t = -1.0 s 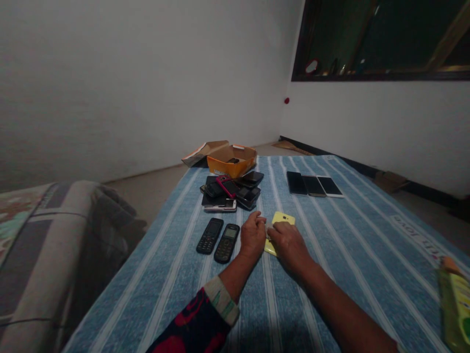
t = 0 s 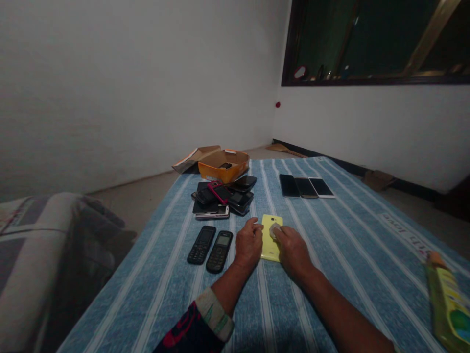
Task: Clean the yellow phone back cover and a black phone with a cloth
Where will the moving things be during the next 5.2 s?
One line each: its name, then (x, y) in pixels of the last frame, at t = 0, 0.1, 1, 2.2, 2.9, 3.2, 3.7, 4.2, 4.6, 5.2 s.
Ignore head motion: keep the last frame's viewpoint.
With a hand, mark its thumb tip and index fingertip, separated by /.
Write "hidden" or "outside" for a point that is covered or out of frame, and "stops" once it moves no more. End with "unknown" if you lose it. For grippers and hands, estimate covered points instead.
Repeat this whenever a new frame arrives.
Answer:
yellow phone back cover: (272, 237) (271, 237) (284, 234) (282, 238) (282, 240) stops
small grey cloth: (275, 230) (274, 229) (291, 220) (283, 222) (276, 227) (273, 230) (268, 234) hidden hidden hidden
left hand: (259, 228)/(260, 219) (259, 229)/(259, 219) (275, 242)/(274, 227) (272, 242)/(284, 216) (267, 241)/(266, 219) (273, 244)/(269, 218) (275, 249)/(268, 218) (271, 243)/(267, 217) (272, 244)/(264, 217) (275, 251)/(267, 221)
right hand: (281, 240)/(272, 233) (282, 238)/(271, 232) (298, 228)/(285, 216) (291, 231)/(277, 218) (271, 240)/(262, 237) (267, 238)/(262, 238) (272, 234)/(265, 236) (265, 233)/(261, 232) (264, 232)/(261, 232) (276, 234)/(275, 232)

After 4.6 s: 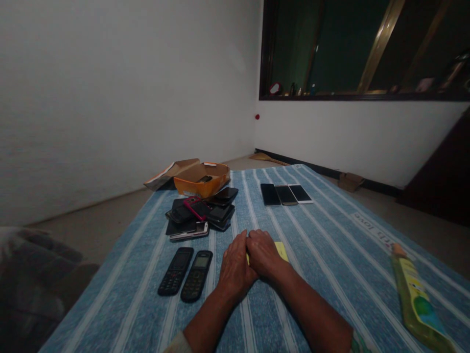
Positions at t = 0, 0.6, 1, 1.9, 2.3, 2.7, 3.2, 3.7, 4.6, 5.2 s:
small grey cloth: hidden hidden hidden hidden hidden (283, 249) (287, 247) (262, 248) (247, 252) (264, 249)
left hand: (256, 260)/(247, 232) (259, 268)/(250, 235) (261, 272)/(253, 241) (263, 270)/(256, 255) (262, 267)/(256, 254) (262, 268)/(255, 254) (262, 268)/(256, 252) (258, 265)/(253, 241) (252, 262)/(250, 229) (256, 267)/(250, 235)
right hand: (247, 248)/(245, 248) (260, 249)/(260, 246) (276, 245)/(274, 246) (287, 247)/(287, 249) (284, 240)/(283, 246) (286, 248)/(287, 253) (290, 244)/(288, 252) (264, 249)/(258, 251) (248, 255)/(239, 251) (268, 252)/(260, 251)

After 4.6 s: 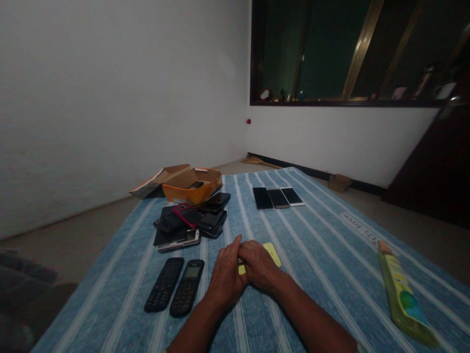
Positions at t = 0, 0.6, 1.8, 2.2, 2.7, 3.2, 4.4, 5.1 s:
small grey cloth: (241, 260) (258, 256) (260, 268) (256, 270) (259, 259) (248, 261) (244, 260) (273, 261)
left hand: (246, 270)/(243, 236) (250, 275)/(243, 242) (251, 276)/(246, 266) (248, 265)/(248, 262) (251, 267)/(248, 256) (247, 264)/(246, 248) (243, 274)/(243, 245) (251, 282)/(247, 260)
right hand: (241, 262)/(233, 259) (262, 258)/(254, 258) (262, 275)/(253, 283) (260, 274)/(255, 284) (256, 280)/(240, 253) (252, 273)/(242, 266) (243, 276)/(237, 278) (279, 268)/(270, 263)

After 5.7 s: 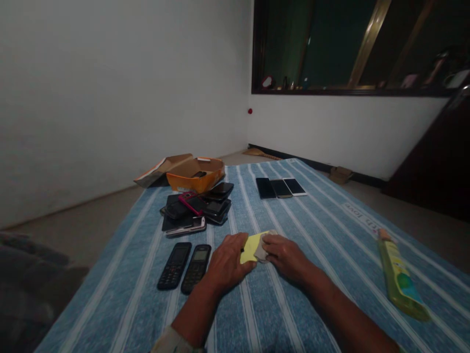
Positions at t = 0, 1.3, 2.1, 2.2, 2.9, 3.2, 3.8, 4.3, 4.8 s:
small grey cloth: (262, 249) (240, 238) (238, 240) (238, 240) (239, 242) (239, 243) hidden hidden hidden
left hand: (253, 263)/(250, 241) (246, 259)/(238, 223) (245, 258)/(234, 228) (244, 258)/(235, 229) (240, 257)/(237, 238) (242, 259)/(237, 242) (244, 260)/(239, 240) (246, 261)/(241, 241) (248, 261)/(243, 243)
right hand: (267, 257)/(261, 257) (238, 240)/(236, 237) (240, 240)/(238, 240) (239, 240)/(238, 240) (239, 240)/(239, 242) (241, 241)/(240, 242) (243, 241)/(238, 237) (245, 239)/(243, 241) (249, 238)/(248, 240)

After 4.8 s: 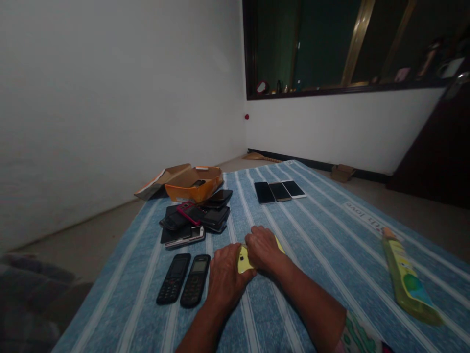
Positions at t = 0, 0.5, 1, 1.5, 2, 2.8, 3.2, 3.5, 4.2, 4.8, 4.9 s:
small grey cloth: hidden hidden (270, 239) (274, 249) (259, 251) (239, 254) (240, 257) (267, 248) (267, 256) (258, 256) (249, 256)
left hand: (249, 269)/(244, 250) (249, 271)/(242, 246) (250, 271)/(241, 245) (253, 272)/(244, 248) (252, 271)/(241, 243) (242, 277)/(239, 240) (244, 273)/(239, 240) (247, 278)/(240, 242) (246, 276)/(242, 243) stops
right hand: (250, 245)/(249, 246) (255, 244)/(253, 244) (274, 239)/(269, 241) (281, 254)/(277, 253) (260, 253)/(258, 253) (234, 267)/(230, 264) (241, 267)/(236, 268) (274, 254)/(264, 250) (266, 270)/(261, 257) (258, 266)/(254, 259) (249, 268)/(245, 260)

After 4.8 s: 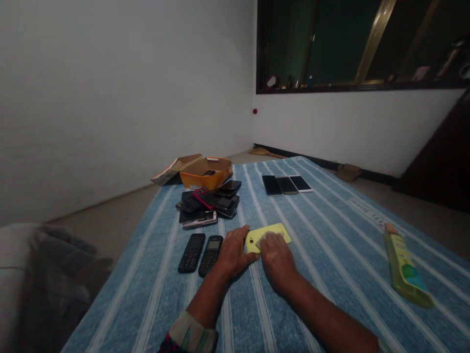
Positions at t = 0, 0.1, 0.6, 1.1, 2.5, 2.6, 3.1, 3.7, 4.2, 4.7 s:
small grey cloth: (264, 240) (256, 240) (269, 231) (249, 238) (256, 235) (261, 233) (259, 233) (249, 235) stops
right hand: (264, 248)/(260, 242) (256, 250)/(252, 243) (273, 235)/(268, 232) (251, 246)/(246, 239) (261, 239)/(254, 234) (265, 236)/(259, 233) (263, 234)/(260, 236) (254, 234)/(247, 231) (255, 234)/(250, 235) (253, 233)/(250, 236)

